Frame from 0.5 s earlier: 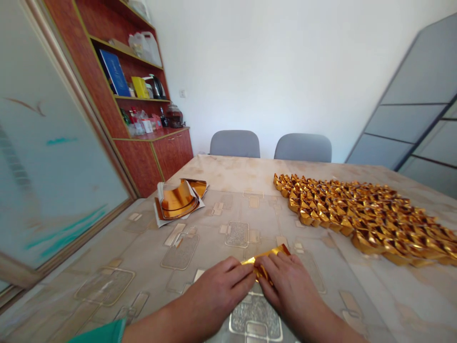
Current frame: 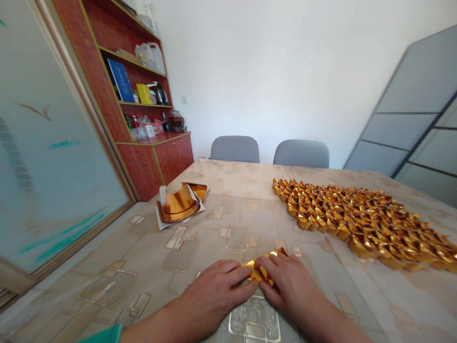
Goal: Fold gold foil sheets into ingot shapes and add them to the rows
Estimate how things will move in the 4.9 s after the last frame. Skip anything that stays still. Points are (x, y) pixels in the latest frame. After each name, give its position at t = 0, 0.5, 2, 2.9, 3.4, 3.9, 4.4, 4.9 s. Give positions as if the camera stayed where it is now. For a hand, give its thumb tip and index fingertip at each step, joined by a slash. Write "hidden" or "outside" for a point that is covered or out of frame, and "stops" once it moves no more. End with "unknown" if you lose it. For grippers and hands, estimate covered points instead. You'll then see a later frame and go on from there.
folded gold foil sheet: (261, 269) (258, 261) (256, 275) (252, 277) (250, 273) (250, 271) stops
left hand: (245, 301)/(263, 289) (240, 286)/(250, 267) (255, 311)/(250, 306) (246, 312)/(243, 312) (228, 310)/(243, 308) (228, 306)/(241, 302) (237, 334)/(247, 302) outside/(248, 300)
right hand: (262, 279)/(258, 275) (271, 284)/(263, 283) (268, 288)/(258, 293) (261, 297)/(259, 304) (255, 283)/(259, 291) (253, 280)/(259, 285) (251, 275)/(259, 283) (253, 279)/(259, 279)

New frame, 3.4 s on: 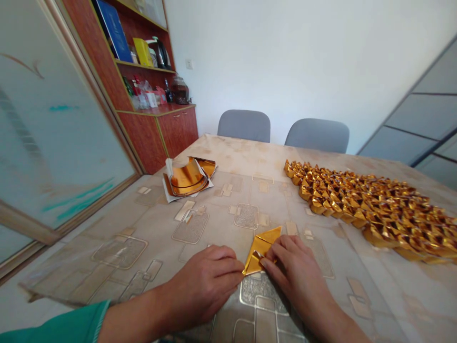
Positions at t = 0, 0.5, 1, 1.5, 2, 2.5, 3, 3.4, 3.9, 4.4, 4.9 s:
folded gold foil sheet: (261, 251) (260, 248) (261, 247) (261, 246) (262, 247) (265, 248) (265, 250) (265, 251) (265, 252) (267, 250) (269, 258)
left hand: (239, 284)/(254, 283) (239, 280)/(252, 277) (247, 304)/(257, 276) (246, 314)/(258, 275) unknown
right hand: (264, 259)/(268, 267) (262, 256)/(267, 261) (260, 252)/(267, 259) (261, 255)/(268, 256) (271, 258)/(272, 257) (270, 259)/(276, 264) (276, 259)/(279, 231) (273, 260)/(277, 236) (270, 261)/(273, 237) (272, 260)/(282, 235) (276, 238)/(279, 246)

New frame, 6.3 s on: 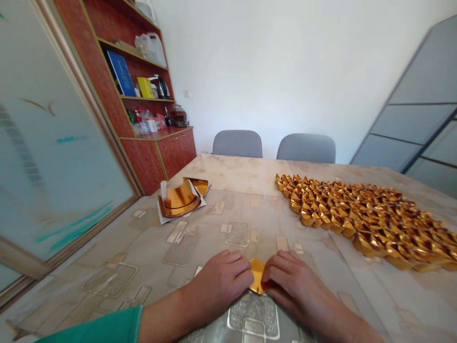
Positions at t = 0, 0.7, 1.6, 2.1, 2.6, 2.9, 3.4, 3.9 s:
folded gold foil sheet: (257, 275) (251, 268) stops
left hand: (252, 281)/(245, 287) (242, 286)/(246, 287) (239, 302)/(250, 284) (239, 297)/(254, 286) (237, 299)/(243, 295) (239, 300)/(249, 287) (228, 312)/(253, 280) (233, 329)/(254, 285)
right hand: (264, 285)/(265, 290) (260, 272)/(259, 275) (261, 261)/(261, 268) (258, 261)/(261, 267) (254, 258)/(260, 260) (254, 256)/(259, 261) (252, 264)/(258, 262) (263, 251)/(267, 254)

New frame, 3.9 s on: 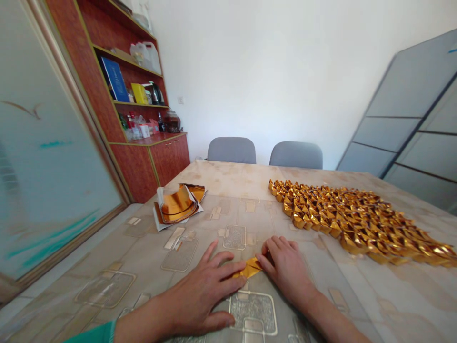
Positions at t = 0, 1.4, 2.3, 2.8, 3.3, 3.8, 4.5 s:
folded gold foil sheet: (250, 269) (251, 275) (250, 282) (247, 280) (252, 254) (241, 241) (241, 246)
left hand: (235, 328)/(254, 285) (247, 293)/(252, 284) (251, 278)/(246, 269) (248, 272)/(247, 263) (249, 258)/(246, 245) (243, 244)/(237, 235) (239, 241)/(234, 235)
right hand: (260, 253)/(264, 256) (256, 266)/(261, 264) (267, 267)/(262, 270) (262, 262)/(263, 266) (259, 245)/(260, 240) (246, 260)/(248, 246) (251, 261)/(241, 248)

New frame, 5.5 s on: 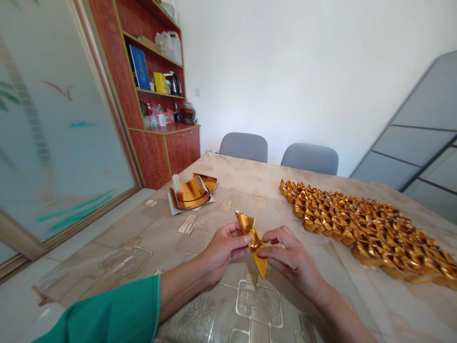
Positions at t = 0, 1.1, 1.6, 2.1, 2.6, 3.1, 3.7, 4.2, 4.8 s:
folded gold foil sheet: (253, 242) (253, 240) (253, 235) (256, 234) (255, 235) (250, 232) (250, 235) stops
left hand: (255, 240)/(251, 229) (257, 241)/(252, 233) (259, 244)/(255, 234) (260, 244)/(256, 237) (261, 245)/(256, 239) (253, 238)/(249, 229) (256, 241)/(250, 234) stops
right hand: (263, 255)/(254, 253) (261, 263)/(251, 254) (263, 246)/(264, 256) (262, 243)/(268, 254) (261, 244)/(264, 256) (259, 246)/(262, 255) (263, 243)/(266, 254) (262, 242)/(266, 256) (265, 239)/(269, 258)

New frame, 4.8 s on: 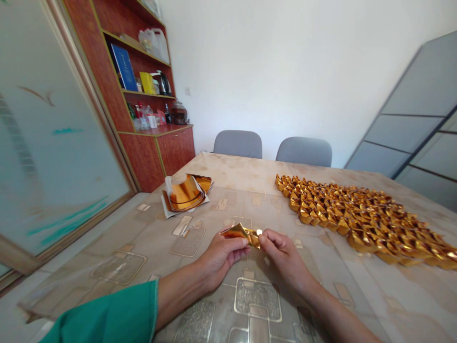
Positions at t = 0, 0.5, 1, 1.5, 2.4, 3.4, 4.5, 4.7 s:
folded gold foil sheet: (246, 234) (248, 232) (255, 234) (255, 239) (255, 238) (256, 249) (254, 239) (252, 237)
left hand: (251, 242)/(246, 232) (252, 239)/(242, 225) (250, 241)/(255, 244) (247, 243)/(249, 250) (252, 236)/(241, 235) (253, 242)/(242, 238) (253, 238)/(240, 237) (250, 236)/(239, 236)
right hand: (260, 235)/(266, 253) (258, 238)/(257, 250) (260, 236)/(266, 249) (258, 235)/(259, 253) (259, 237)/(266, 233) (255, 256)/(253, 258) (259, 256)/(258, 247) (261, 253)/(258, 250)

